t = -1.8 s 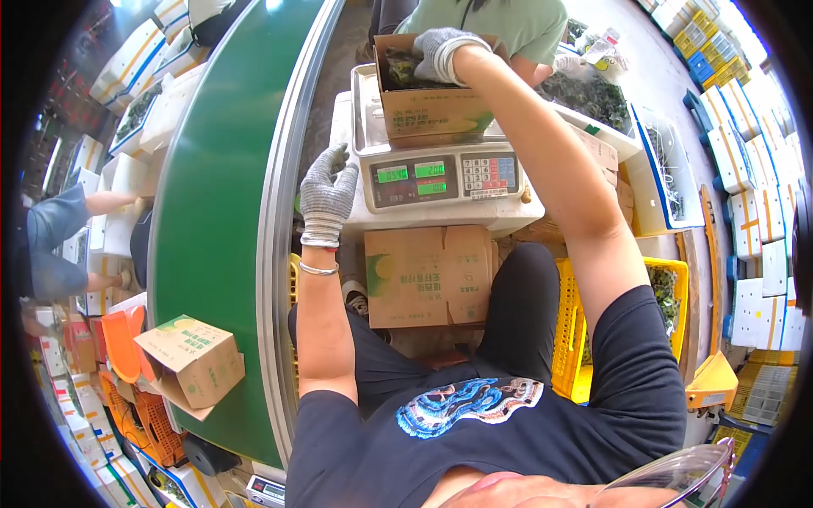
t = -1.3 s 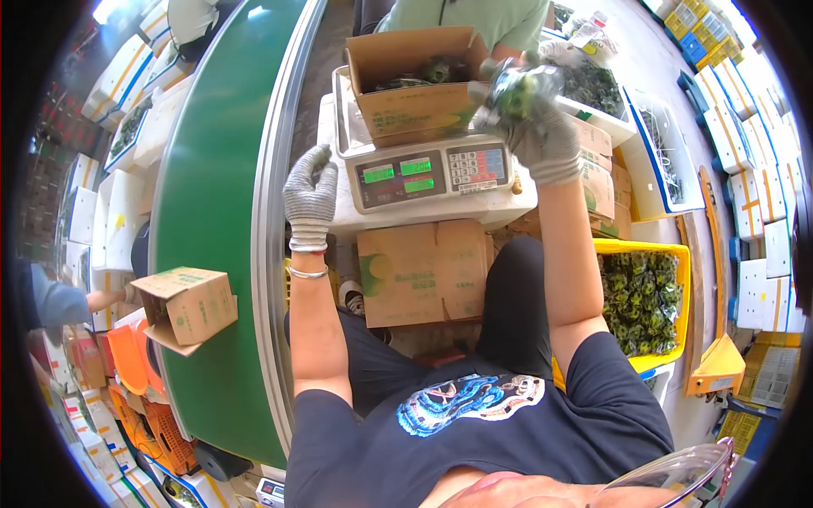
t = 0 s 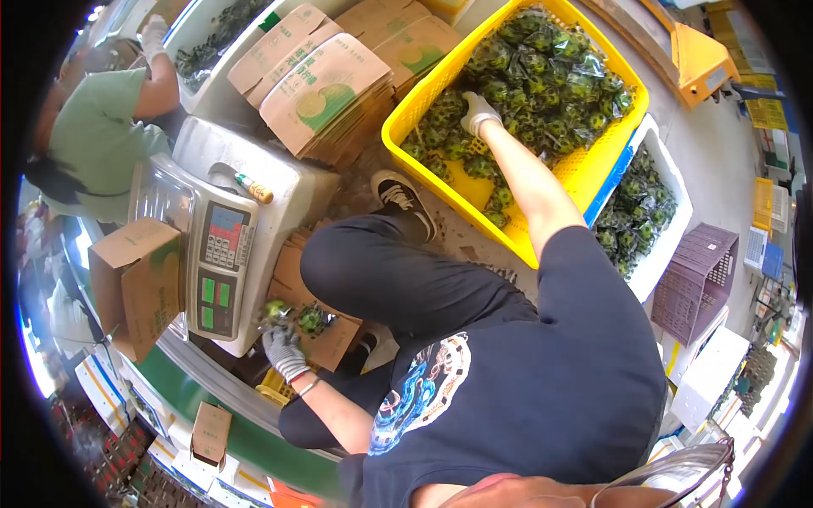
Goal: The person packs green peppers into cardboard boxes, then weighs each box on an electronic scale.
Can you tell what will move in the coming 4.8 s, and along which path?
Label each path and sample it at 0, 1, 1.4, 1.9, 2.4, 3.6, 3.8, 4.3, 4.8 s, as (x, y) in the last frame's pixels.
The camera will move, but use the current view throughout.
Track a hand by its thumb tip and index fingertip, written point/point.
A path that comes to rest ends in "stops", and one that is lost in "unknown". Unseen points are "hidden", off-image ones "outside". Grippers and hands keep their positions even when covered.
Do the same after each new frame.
plastic-wrapped green pepper: hidden (478, 140) (133, 265) (122, 316) (122, 316) hidden hidden (110, 354) (431, 188)
left hand: (277, 325)/(273, 323) (195, 379)/(174, 381) (150, 358)/(123, 366) (155, 369)/(129, 375) (176, 378)/(155, 384) (115, 304)/(112, 300) (114, 304)/(111, 304) (94, 383)/(90, 369) (271, 219)/(234, 190)
right hand: (463, 119)/(468, 105) (476, 136)/(473, 120) (137, 331)/(94, 287) (98, 296)/(90, 276) (102, 345)/(94, 334) (507, 156)/(512, 146) (521, 137)/(528, 120) (482, 133)/(490, 114) (541, 101)/(554, 66)

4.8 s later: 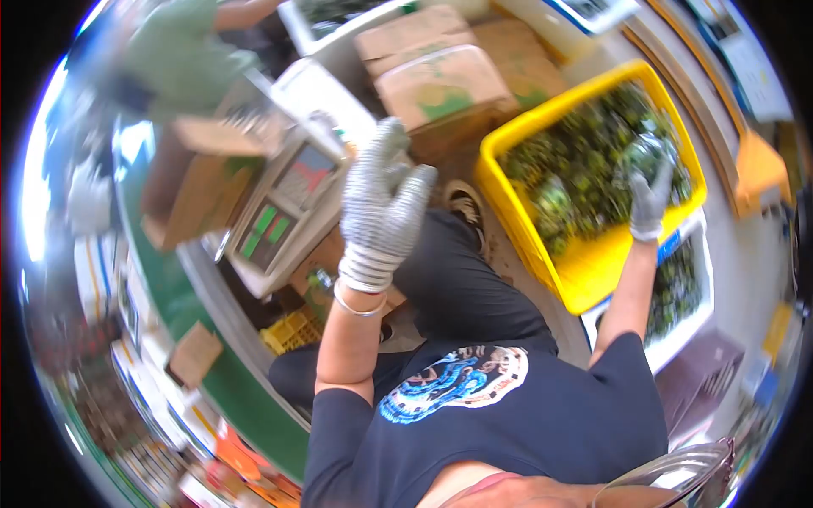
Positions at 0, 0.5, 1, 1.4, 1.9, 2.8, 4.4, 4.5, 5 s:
plastic-wrapped green pepper: (648, 155) (155, 174) (169, 204) (169, 204) hidden hidden hidden hidden hidden
plastic-wrapped green pepper: hidden hidden hidden hidden hidden hidden (579, 163) (429, 142) hidden
left hand: (405, 172)/(383, 132) (172, 236)/(155, 236) (176, 296)/(160, 291) (169, 291)/(154, 284) (161, 216)/(164, 205) (156, 192)/(158, 189) (202, 319)/(141, 273) (172, 507)/(122, 471) outside
right hand: (629, 169)/(646, 145) (153, 194)/(126, 176) (194, 144)/(186, 131) (202, 143)/(178, 117) (213, 177)/(180, 168) (575, 183)/(580, 173) (565, 172)/(581, 137) (424, 168)/(427, 86) (160, 178)/(168, 163)

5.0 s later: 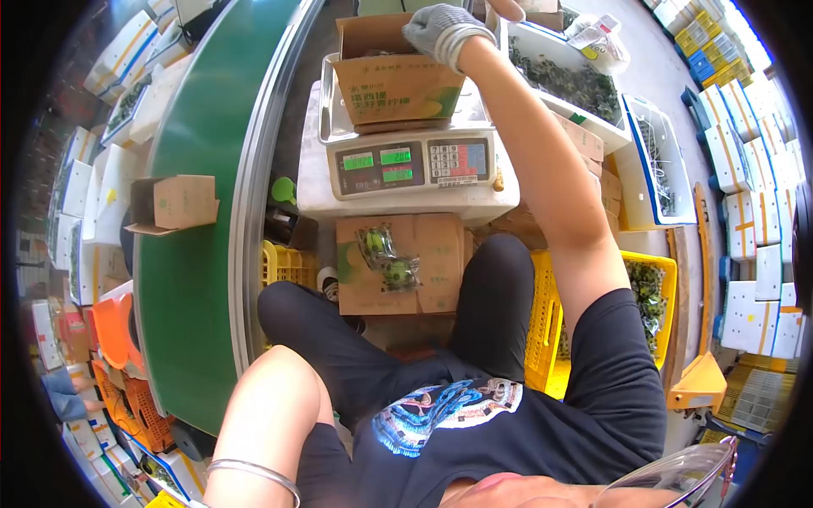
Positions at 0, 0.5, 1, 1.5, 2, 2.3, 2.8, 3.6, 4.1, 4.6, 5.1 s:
open printed cardboard box: (396, 74) (396, 74) (396, 74) (402, 71) (283, 74) (199, 128) (195, 134) stops
pair of plastic-wrapped green peppers: (387, 258) (387, 258) (387, 258) (387, 258) (387, 258) (387, 258) (383, 253) (374, 240) (489, 258) (459, 243) (483, 228)
folded printed cardboard carton: (400, 264) (400, 264) (400, 264) (400, 264) (400, 264) (400, 264) (400, 264) (399, 264) (398, 254) (400, 233) (401, 246)
left hand: outside (87, 351)/(68, 355) (298, 54)/(285, 40) (353, 61)/(360, 51) (263, 148)/(229, 126) (244, 186)/(212, 170) (283, 183)/(270, 166) (363, 261)/(347, 262) (335, 292)/(328, 267) (359, 277)/(353, 264) (350, 278)/(348, 272)
right hand: (405, 36)/(415, 36) (502, 53)/(503, 38) (460, 73)/(476, 30) (445, 115)/(450, 45) (307, 113)/(325, 60) (212, 158)/(229, 105) (384, 288)/(377, 250) (368, 255)/(374, 236) (492, 235)/(484, 216) (457, 238)/(457, 222) (472, 221)/(482, 207)

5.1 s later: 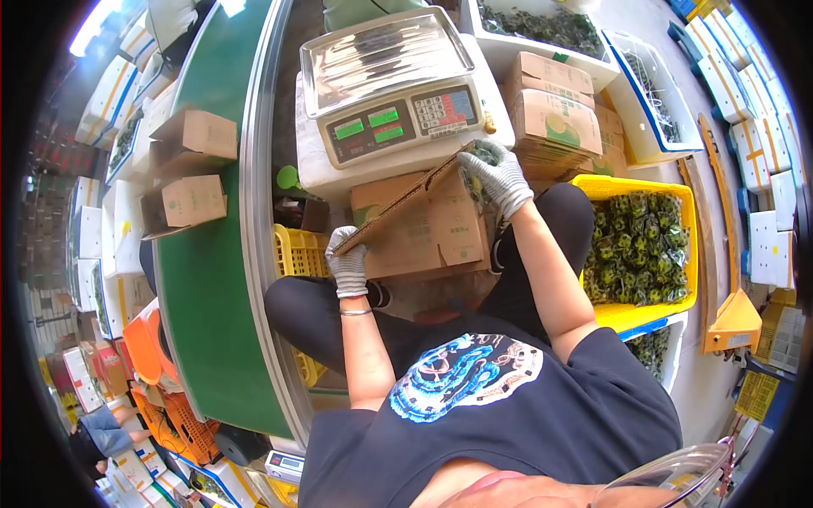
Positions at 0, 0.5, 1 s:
folded printed cardboard carton: (404, 201) (414, 211) (422, 223)
left hand: (361, 243)/(356, 236) (389, 253)/(359, 221) (412, 266)/(408, 247)
right hand: (463, 158)/(473, 146) (471, 178)/(475, 163) (459, 221)/(474, 183)

